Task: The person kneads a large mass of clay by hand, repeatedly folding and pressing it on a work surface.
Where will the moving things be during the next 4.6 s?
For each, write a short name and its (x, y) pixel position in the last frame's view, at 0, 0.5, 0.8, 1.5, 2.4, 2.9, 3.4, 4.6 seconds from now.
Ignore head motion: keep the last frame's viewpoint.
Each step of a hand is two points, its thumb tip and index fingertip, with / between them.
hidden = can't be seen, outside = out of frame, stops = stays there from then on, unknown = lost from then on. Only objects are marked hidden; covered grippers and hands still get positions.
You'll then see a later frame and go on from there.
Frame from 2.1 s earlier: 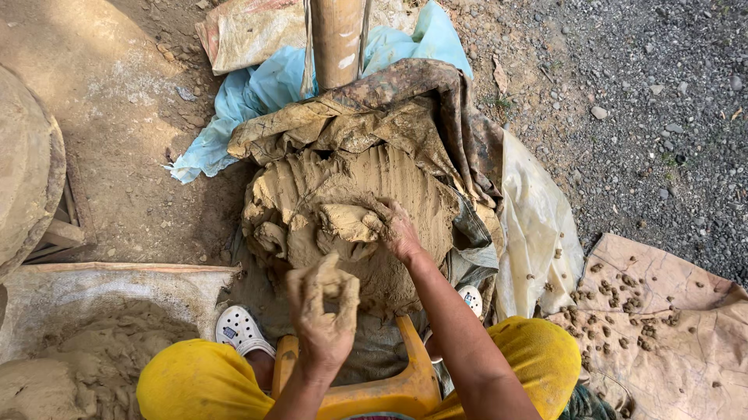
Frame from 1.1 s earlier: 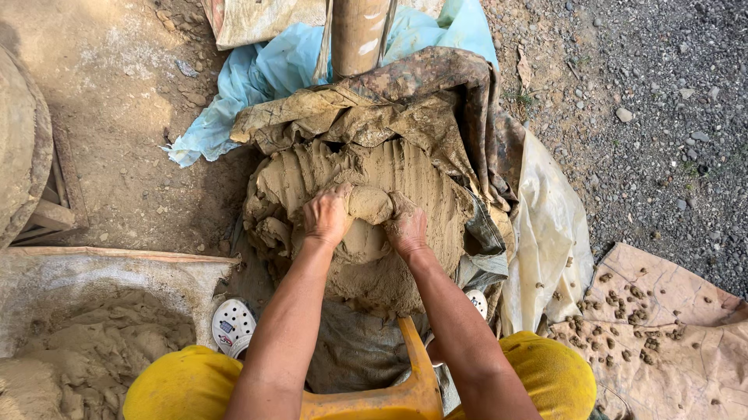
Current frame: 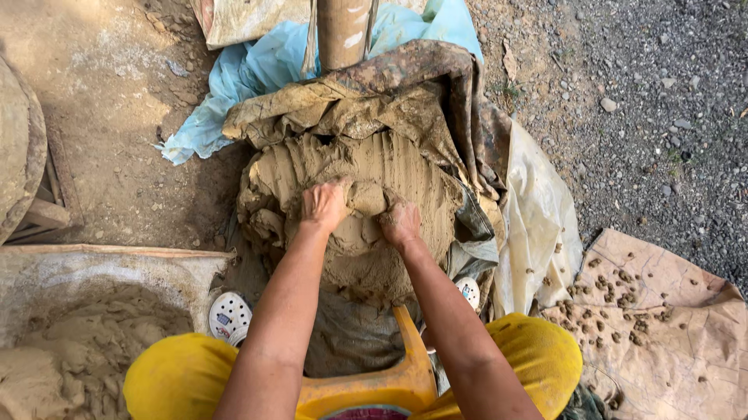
kneaded lump of brown clay: (365, 199) (359, 242) (361, 225) (349, 225) (356, 224) (366, 234) (378, 236) (370, 210)
left hand: (327, 201)/(341, 177) (341, 253)/(332, 215) (340, 215)/(341, 203) (338, 257)/(307, 228) (349, 250)/(319, 228) (336, 230)/(336, 207) (370, 240)/(346, 205) (338, 216)/(335, 178)
right hand: (384, 215)/(388, 214) (389, 268)/(379, 226) (383, 238)/(375, 203) (385, 224)/(390, 199) (384, 228)/(387, 199) (380, 260)/(392, 244) (412, 219)/(415, 210) (402, 220)/(398, 195)

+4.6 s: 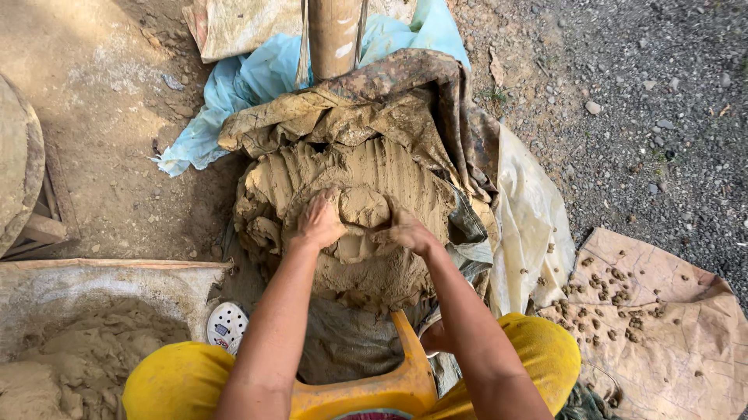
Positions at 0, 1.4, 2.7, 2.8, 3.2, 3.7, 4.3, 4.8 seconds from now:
left hand: (332, 219)/(327, 182) (362, 202)/(333, 178) (364, 203)/(340, 187) (365, 205)/(342, 189) (364, 205)/(339, 186) (350, 208)/(336, 192) (360, 206)/(338, 190) (365, 205)/(340, 187)
right hand: (395, 222)/(391, 197) (528, 235)/(519, 229) (472, 266)/(459, 245) (525, 250)/(514, 251) (418, 268)/(402, 246) (394, 267)/(386, 247) (374, 272)/(377, 268) (368, 273)/(368, 259)

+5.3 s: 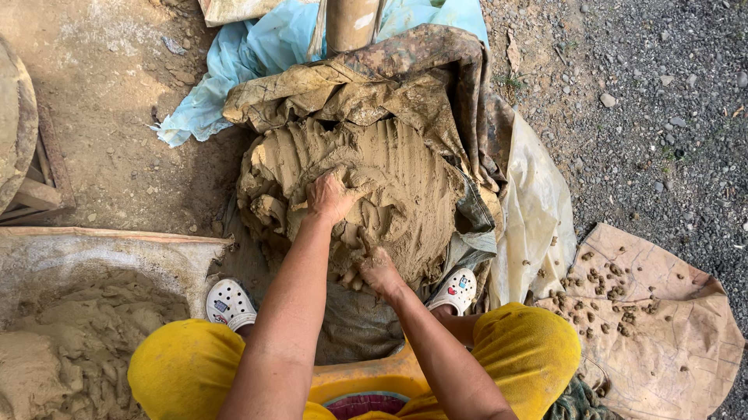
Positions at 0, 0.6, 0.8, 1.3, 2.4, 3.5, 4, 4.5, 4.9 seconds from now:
kneaded lump of brown clay: (365, 203) (365, 201) (367, 201) (362, 205) (360, 235) (356, 243) (359, 206) (363, 236) (356, 218)
left hand: (369, 192)/(343, 168) (367, 193)/(343, 175) (371, 192)/(345, 175) (356, 195)/(338, 182) (367, 264)/(337, 224) (354, 268)/(323, 219) (329, 197)/(323, 186) (362, 256)/(325, 207) (330, 218)/(330, 200)
right hand: (357, 263)/(353, 253) (463, 265)/(454, 244) (575, 263)/(575, 259) (376, 272)/(372, 272) (374, 257)/(378, 221) (383, 267)/(394, 221) (392, 211)/(392, 184) (379, 249)/(393, 209) (386, 218)/(380, 195)

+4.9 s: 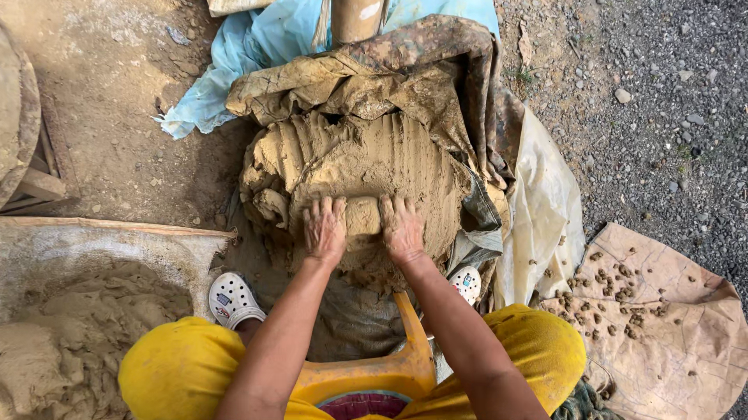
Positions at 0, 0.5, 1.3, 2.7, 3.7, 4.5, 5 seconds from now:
kneaded lump of brown clay: (362, 217) (363, 226) (362, 200) (359, 235) (360, 246) (358, 224) (364, 265)
left hand: (336, 216)/(336, 198) (361, 245)/(332, 206) (335, 208)/(333, 187) (363, 251)/(341, 217) (357, 251)/(332, 202) (345, 230)/(334, 193) (339, 279)/(331, 248)
right hand: (393, 217)/(387, 194) (377, 254)/(385, 211) (392, 210)/(388, 189) (372, 253)/(379, 211) (366, 302)/(369, 261) (394, 243)/(389, 237) (402, 273)/(389, 238)

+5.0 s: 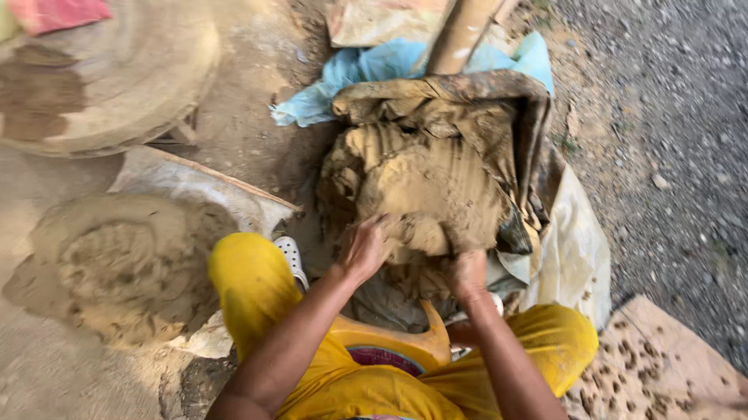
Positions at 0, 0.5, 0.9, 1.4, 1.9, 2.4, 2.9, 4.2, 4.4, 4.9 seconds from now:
kneaded lump of brown clay: (415, 237) (269, 255) (130, 272) hidden hidden hidden hidden hidden hidden hidden
rough lump of brown clay: hidden hidden hidden hidden hidden hidden (422, 158) (423, 227) (421, 229) (430, 203)
left hand: (393, 242)/(395, 216) (209, 143)/(141, 79) (138, 287)/(91, 277) (122, 290)/(72, 286) (159, 226)/(110, 173) (375, 181)/(361, 146) (376, 181)/(373, 158) (430, 240)/(417, 197) (422, 229)/(416, 205) (394, 189)/(395, 166)
right hand: (441, 254)/(440, 221) (381, 24)/outside (125, 277)/(99, 234) (154, 248)/(120, 194) (446, 277)/(453, 254) (415, 226)/(431, 200) (412, 150)/(420, 135) (426, 252)/(424, 235) (427, 255)/(425, 245) (498, 242)/(516, 197)

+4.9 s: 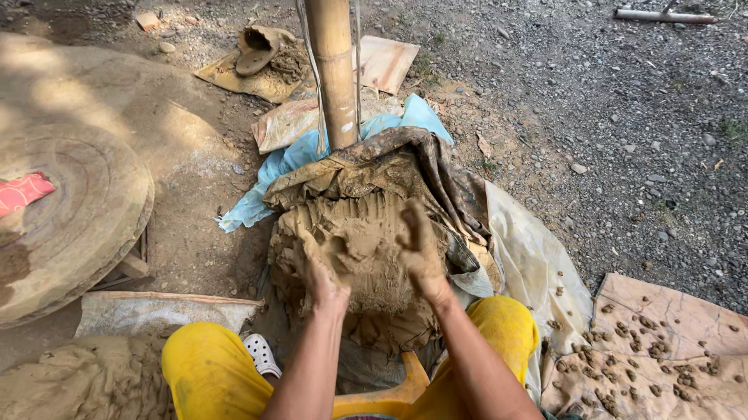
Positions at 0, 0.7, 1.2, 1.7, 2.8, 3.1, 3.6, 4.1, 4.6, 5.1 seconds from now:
rough lump of brown clay: (356, 243) (369, 250) (374, 252) (374, 252) (362, 260) (347, 267) (342, 263) (324, 266) (355, 267) (364, 282)
left hand: (317, 243)/(319, 226) (353, 251)/(352, 233) (329, 254)/(324, 223) (369, 258)/(355, 245) (350, 272)/(342, 254) (345, 274)/(343, 260) (340, 274)/(340, 274) (274, 267)/(288, 250) (288, 274)/(307, 248) (377, 288)/(358, 258)
right hand: (407, 248)/(412, 207) (387, 269)/(383, 252) (394, 262)/(387, 245) (392, 256)/(392, 242) (389, 259)/(403, 246) (369, 285)/(363, 258) (366, 283)/(360, 274) (487, 235)/(489, 228) (431, 250)/(411, 224) (367, 284)/(367, 276)

